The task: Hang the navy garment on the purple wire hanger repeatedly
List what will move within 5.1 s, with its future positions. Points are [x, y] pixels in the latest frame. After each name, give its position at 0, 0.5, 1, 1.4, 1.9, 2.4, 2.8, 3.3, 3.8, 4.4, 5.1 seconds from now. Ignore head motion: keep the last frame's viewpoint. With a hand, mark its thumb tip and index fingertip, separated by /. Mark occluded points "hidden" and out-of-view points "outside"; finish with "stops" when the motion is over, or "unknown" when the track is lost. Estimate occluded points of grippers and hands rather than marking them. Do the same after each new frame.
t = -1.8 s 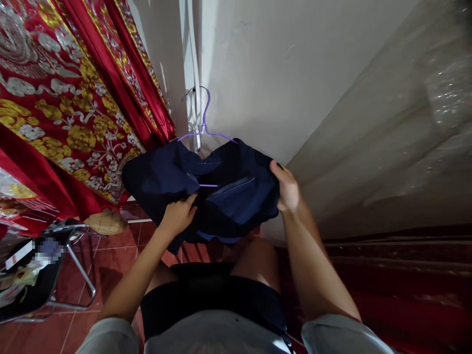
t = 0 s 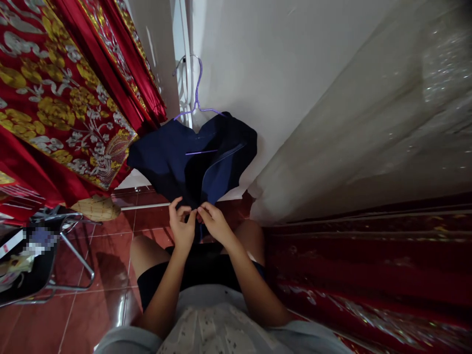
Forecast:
navy garment: [195, 165] [195, 163] [202, 168] [205, 176] [204, 158] [203, 170] [198, 214] [206, 210] [199, 203] [199, 196] [201, 189]
purple wire hanger: [197, 121] [197, 121] [197, 121] [197, 121] [197, 121] [197, 121] [197, 121] [197, 121] [197, 121] [197, 121] [213, 119]
left hand: [195, 210]/[182, 199] [197, 208]/[192, 203] [200, 210]/[203, 211] [194, 165]/[193, 154] [174, 129]/[170, 133] [147, 176]/[155, 186] [195, 180]/[196, 182] [190, 202]/[191, 206] [190, 213]/[195, 199] [176, 201]/[171, 209] [153, 170]/[146, 180]
right hand: [196, 208]/[199, 214] [197, 199]/[196, 207] [203, 143]/[206, 156] [198, 126]/[203, 143] [199, 166]/[201, 174] [200, 185]/[202, 191] [195, 203]/[197, 194] [211, 182]/[207, 176] [197, 164]/[192, 158] [205, 152]/[212, 158] [233, 155]/[238, 159]

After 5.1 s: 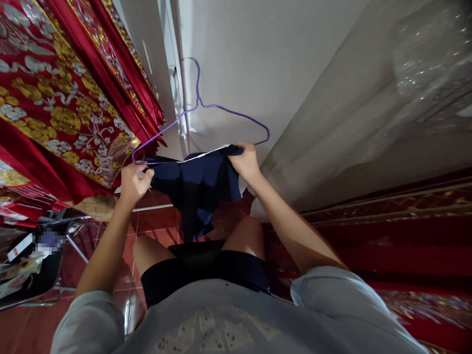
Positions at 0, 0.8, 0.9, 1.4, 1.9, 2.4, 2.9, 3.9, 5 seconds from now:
navy garment: [198, 185] [189, 191] [191, 191] [213, 198] [212, 198] [214, 196] [219, 197] [208, 181] [204, 177]
purple wire hanger: [200, 119] [195, 126] [198, 125] [193, 126] [190, 125] [194, 122] [205, 121] [192, 119] [183, 123]
left hand: [152, 169]/[146, 178] [157, 135]/[152, 133] [155, 139]/[151, 139] [138, 155]/[142, 158] [213, 185]/[205, 166] [203, 201]/[201, 195] [187, 208]/[186, 211] [159, 133]/[163, 134] [157, 126]/[168, 125]
right hand: [227, 153]/[232, 156] [223, 163]/[232, 164] [226, 163]/[235, 163] [223, 167]/[228, 164] [221, 169]/[224, 166] [228, 165]/[230, 163] [242, 155]/[249, 157] [253, 151]/[258, 134] unknown

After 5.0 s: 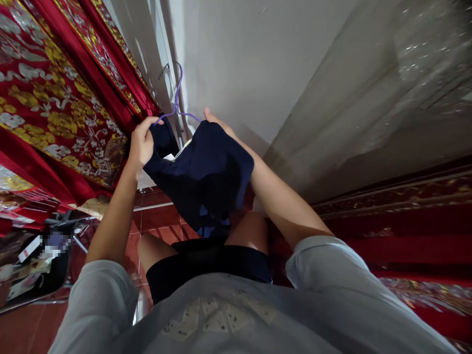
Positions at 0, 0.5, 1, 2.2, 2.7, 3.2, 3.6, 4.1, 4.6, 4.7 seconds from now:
navy garment: [203, 175] [201, 168] [213, 153] [191, 150] [201, 165] [199, 156] [196, 156] [202, 161] [193, 168] [193, 169]
purple wire hanger: [179, 122] [186, 123] [199, 95] hidden [174, 117] stops
left hand: [154, 127]/[164, 125] [148, 131]/[148, 138] [166, 114]/[168, 110] [173, 167]/[179, 155] [196, 189]/[194, 192] [193, 193]/[200, 188] [194, 180]/[186, 176] [176, 118]/[168, 113] [183, 138]/[177, 132] [182, 139]/[177, 133]

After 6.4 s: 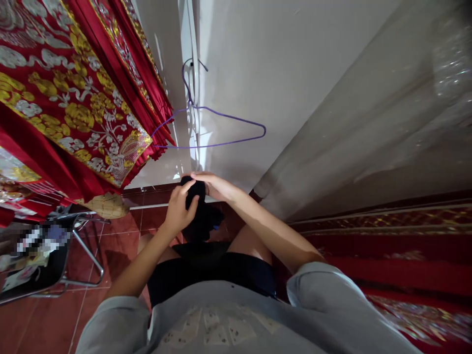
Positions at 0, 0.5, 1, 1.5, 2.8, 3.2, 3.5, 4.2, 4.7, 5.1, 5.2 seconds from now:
navy garment: [199, 211] [212, 188] [196, 199] [199, 192] [222, 159] [194, 194] [197, 232] [193, 163] [192, 166] [185, 169] [187, 167]
purple wire hanger: [196, 118] [196, 118] [196, 118] [208, 120] [194, 108] [166, 152] [207, 163] [201, 96] [204, 119] stops
left hand: [196, 197]/[192, 181] [192, 202]/[186, 207] [158, 195]/[157, 199] [161, 149]/[164, 138] [161, 129]/[158, 130] [169, 134]/[172, 146] [229, 154]/[230, 159] [159, 165]/[160, 164] [174, 189]/[179, 191] [173, 192]/[170, 192] [171, 195]/[160, 190]

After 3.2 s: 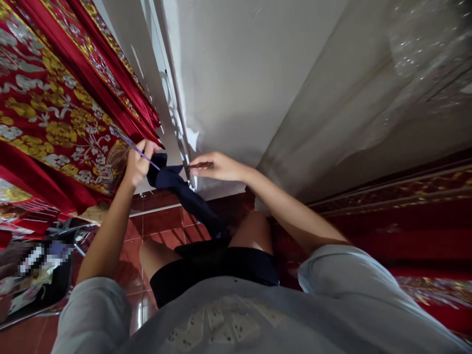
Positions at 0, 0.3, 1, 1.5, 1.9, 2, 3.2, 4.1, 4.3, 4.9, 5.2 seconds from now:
navy garment: [184, 195] [188, 231] [181, 165] [181, 168] [175, 172] [177, 170] [205, 170] [206, 151] [194, 159] [188, 168] [196, 161]
purple wire hanger: [147, 158] [181, 164] [175, 103] [184, 122] [182, 124] [183, 122] [185, 123] [185, 123] [185, 123] [186, 119] [191, 117]
left hand: [153, 140]/[159, 151] [208, 153]/[212, 158] [148, 171]/[150, 169] [166, 192]/[171, 194] [166, 195]/[163, 195] [164, 198]/[153, 195] [197, 178]/[195, 170] [167, 121]/[163, 130] [123, 136]/[129, 147] [153, 144]/[156, 145] [142, 152]/[149, 158]

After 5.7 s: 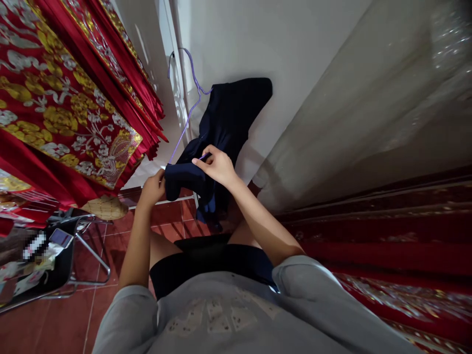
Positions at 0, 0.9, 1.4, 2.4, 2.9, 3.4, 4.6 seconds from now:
navy garment: [214, 143] [227, 139] [212, 181] [204, 182] [194, 190] [202, 184] [196, 184]
purple wire hanger: [202, 106] [205, 107] [185, 115] [185, 115] [197, 113] [216, 104] [215, 105]
right hand: [193, 160]/[204, 159] [186, 160]/[202, 165] [179, 182]/[176, 156] [208, 126]/[198, 120] [203, 146]/[209, 152] [229, 145]/[238, 153] [227, 142]/[236, 150]

